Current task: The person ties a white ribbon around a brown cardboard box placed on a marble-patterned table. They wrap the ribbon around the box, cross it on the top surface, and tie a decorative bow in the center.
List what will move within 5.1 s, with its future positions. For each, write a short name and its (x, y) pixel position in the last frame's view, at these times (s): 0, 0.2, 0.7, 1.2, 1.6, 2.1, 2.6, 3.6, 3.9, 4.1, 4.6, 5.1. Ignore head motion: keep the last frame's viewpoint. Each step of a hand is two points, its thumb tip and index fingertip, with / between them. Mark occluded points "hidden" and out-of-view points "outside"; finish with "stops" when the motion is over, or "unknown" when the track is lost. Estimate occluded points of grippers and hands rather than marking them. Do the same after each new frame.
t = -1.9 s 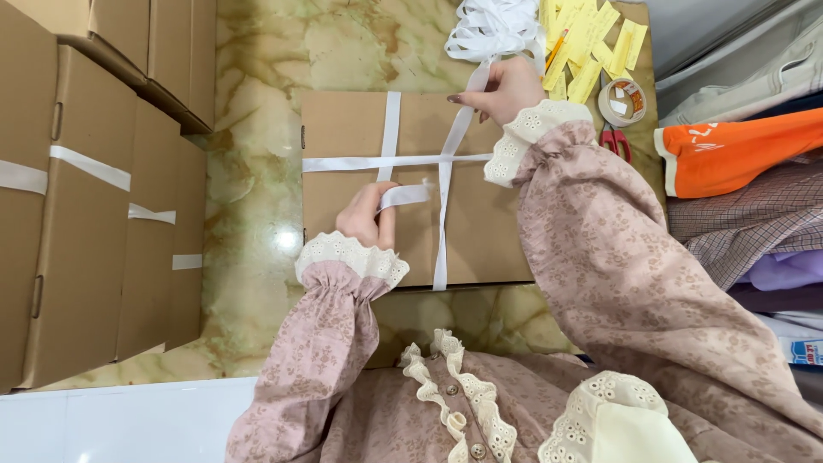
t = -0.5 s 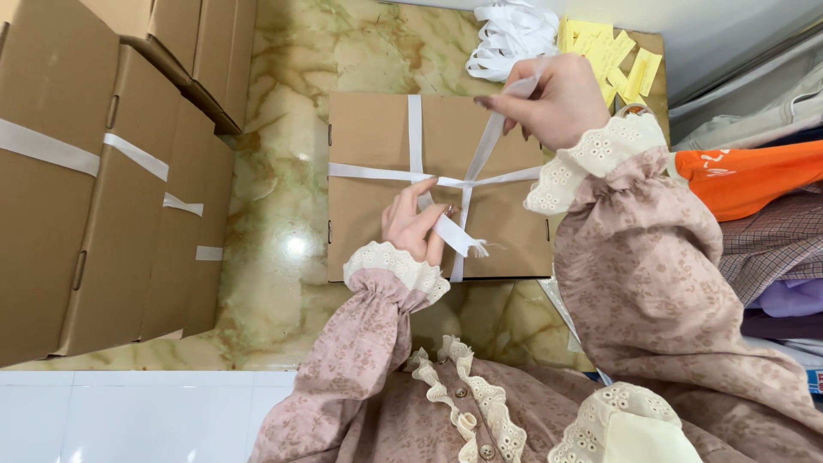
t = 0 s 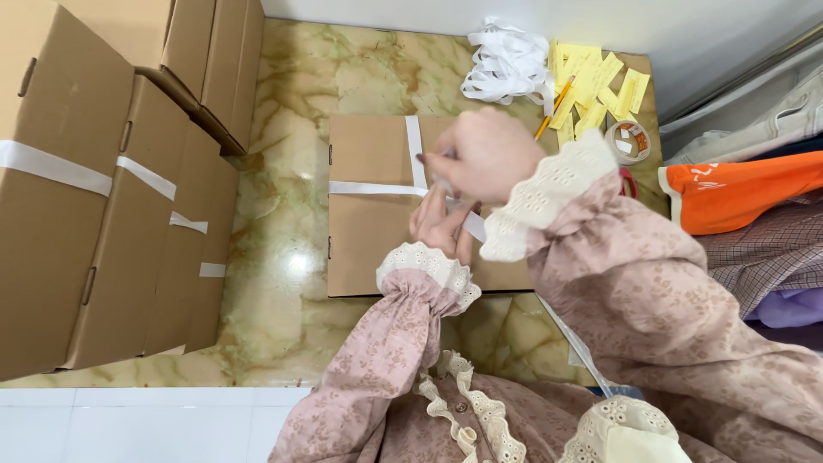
white ribbon with frayed ends: (444, 192) (411, 194) (445, 206) (446, 198) (446, 198) (436, 203) (444, 216) (427, 204) (434, 213) (435, 212) (433, 220) (428, 218)
left hand: (471, 213)/(481, 205) (465, 211)/(470, 205) (448, 200)/(455, 198) (442, 200)/(448, 186) (438, 197)/(445, 180) (435, 206)/(442, 208) (442, 201)/(441, 220) (433, 204)/(434, 214) (433, 206)/(432, 224) (431, 210)/(436, 221) (416, 231)/(435, 193) (386, 214)/(390, 187)
right hand: (432, 165)/(444, 176) (406, 183)/(420, 202) (455, 196)/(428, 166) (458, 221)/(442, 176) (462, 197)/(443, 183) (440, 211)/(430, 194) (471, 187)/(468, 189) (428, 208)/(426, 200) (437, 204)/(435, 199) (437, 213)/(435, 186) (441, 208)/(443, 203) (447, 218)/(447, 212)

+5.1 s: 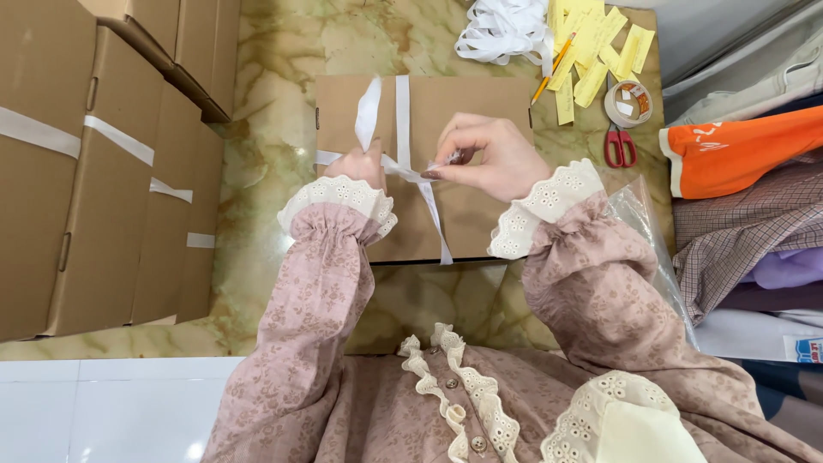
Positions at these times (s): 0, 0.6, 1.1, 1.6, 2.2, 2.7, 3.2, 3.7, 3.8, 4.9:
left hand: (374, 177)/(378, 149) (399, 165)/(403, 174) (401, 163)/(397, 196) (410, 185)/(400, 194) (404, 168)/(404, 164) (417, 169)/(415, 180) (410, 157)/(414, 173) (385, 168)/(382, 179) (385, 169)/(382, 182) (369, 188)/(359, 211)
right hand: (435, 174)/(435, 168) (418, 193)/(419, 192) (413, 132)/(414, 131) (399, 149)/(400, 150) (412, 162)/(413, 163) (430, 142)/(432, 140) (447, 172)/(452, 182) (500, 142)/(497, 143) (504, 143)/(501, 144) (524, 127)/(529, 132)

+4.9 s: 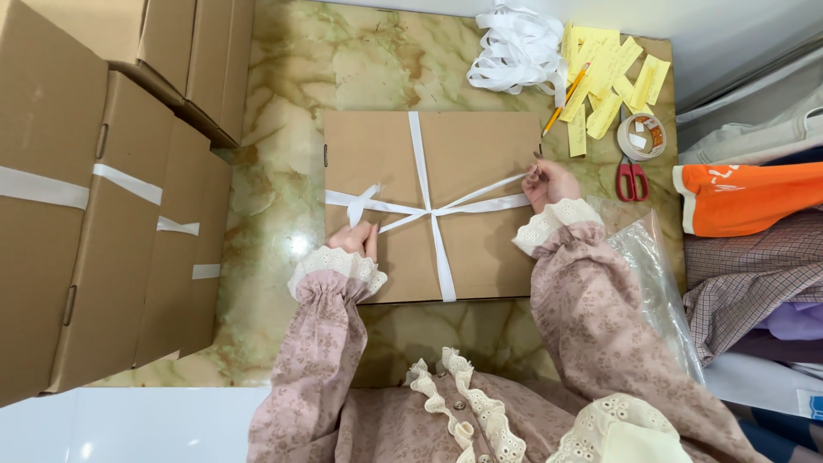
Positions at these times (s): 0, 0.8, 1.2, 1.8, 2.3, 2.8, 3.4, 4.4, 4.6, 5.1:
white ribbon with frayed ends: (430, 212) (419, 209) (408, 209) (408, 205) (421, 206) (418, 204) (429, 212) (429, 203) stops
left hand: (376, 229)/(365, 251) (388, 204)/(393, 184) (384, 216)/(384, 179) (377, 230)/(385, 179) (396, 208)/(408, 201) (429, 209)/(422, 196) (425, 191)/(412, 214) (410, 188)/(430, 211) (404, 188)/(429, 203) (406, 184)/(427, 195)
right hand: (534, 161)/(539, 166) (416, 224)/(410, 201) (412, 212)/(413, 216) (411, 203)/(412, 210) (417, 199)/(416, 202) (416, 197)/(413, 196) (463, 206)/(461, 198) (422, 175)/(425, 179) (426, 187)/(427, 193) (433, 185)/(432, 201)

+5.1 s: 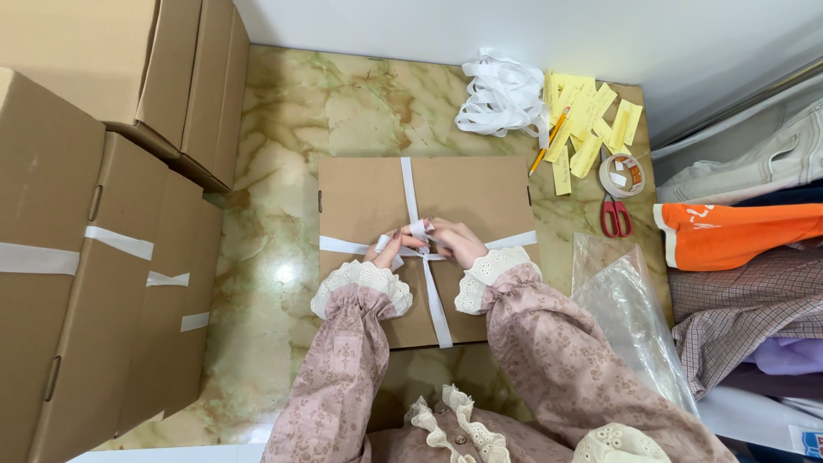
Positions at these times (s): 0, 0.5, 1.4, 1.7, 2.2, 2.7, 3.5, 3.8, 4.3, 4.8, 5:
left hand: (401, 231)/(422, 240) (403, 226)/(427, 242) (408, 238)/(426, 260) (422, 243)/(439, 260) (421, 244)/(438, 258) (409, 242)/(431, 255) (402, 230)/(432, 232) (404, 232)/(432, 232) (398, 231)/(426, 246) (408, 235)/(404, 249) (408, 232)/(402, 247)
right hand: (427, 231)/(427, 246) (423, 240)/(432, 254) (432, 232)/(434, 251) (437, 229)/(440, 236) (444, 247)/(429, 229) (438, 241)/(438, 238) (433, 243)/(431, 248) (422, 252)/(418, 246) (429, 242)/(424, 247) (444, 235)/(441, 251) (447, 235)/(444, 253)

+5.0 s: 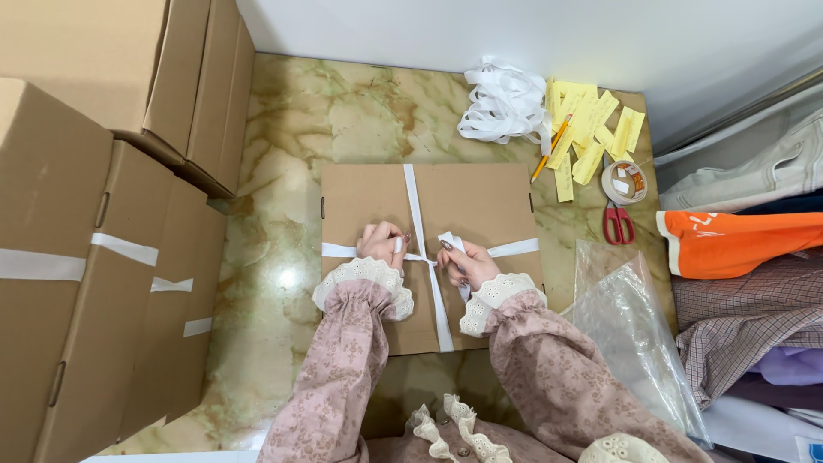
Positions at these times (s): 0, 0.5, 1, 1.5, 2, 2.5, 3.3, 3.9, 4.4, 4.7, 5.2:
left hand: (407, 238)/(402, 253) (429, 242)/(440, 253) (436, 249)/(438, 244) (422, 249)/(419, 254) (421, 258)/(419, 256) (427, 273)/(417, 271) (425, 266)/(426, 257) (418, 273)/(423, 270) (423, 275)/(424, 270) (426, 272)/(426, 270) (425, 260)/(419, 270)
right hand: (447, 241)/(443, 260) (439, 249)/(430, 259) (432, 257)/(431, 266) (432, 267)/(438, 245) (433, 262)/(430, 259) (434, 255)/(432, 260) (433, 255)/(432, 257) (428, 256)/(425, 255) (424, 253)/(421, 250) (424, 249)/(421, 243) (436, 242)/(445, 233)

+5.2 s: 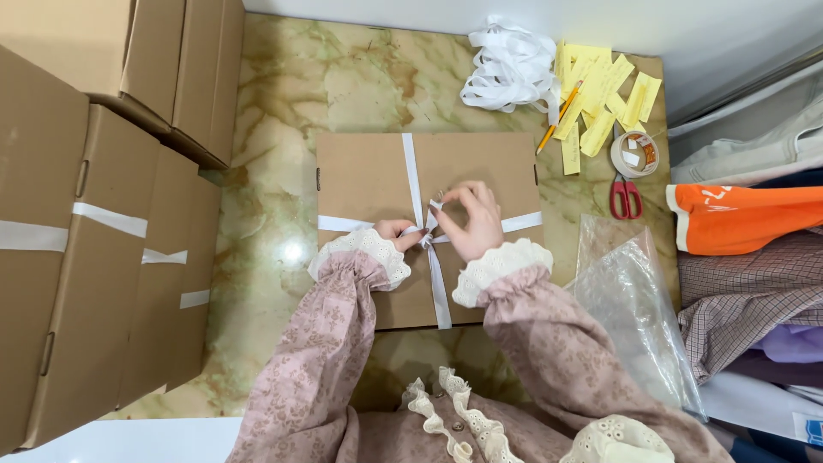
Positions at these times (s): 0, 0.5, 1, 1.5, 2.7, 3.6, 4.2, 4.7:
right hand: (433, 214)/(443, 205) (423, 252)/(432, 246) (424, 252)/(438, 247) (426, 250)/(429, 244) (431, 243)/(426, 238) (435, 241)/(436, 240) (433, 248)/(428, 246) (425, 250)/(425, 238)

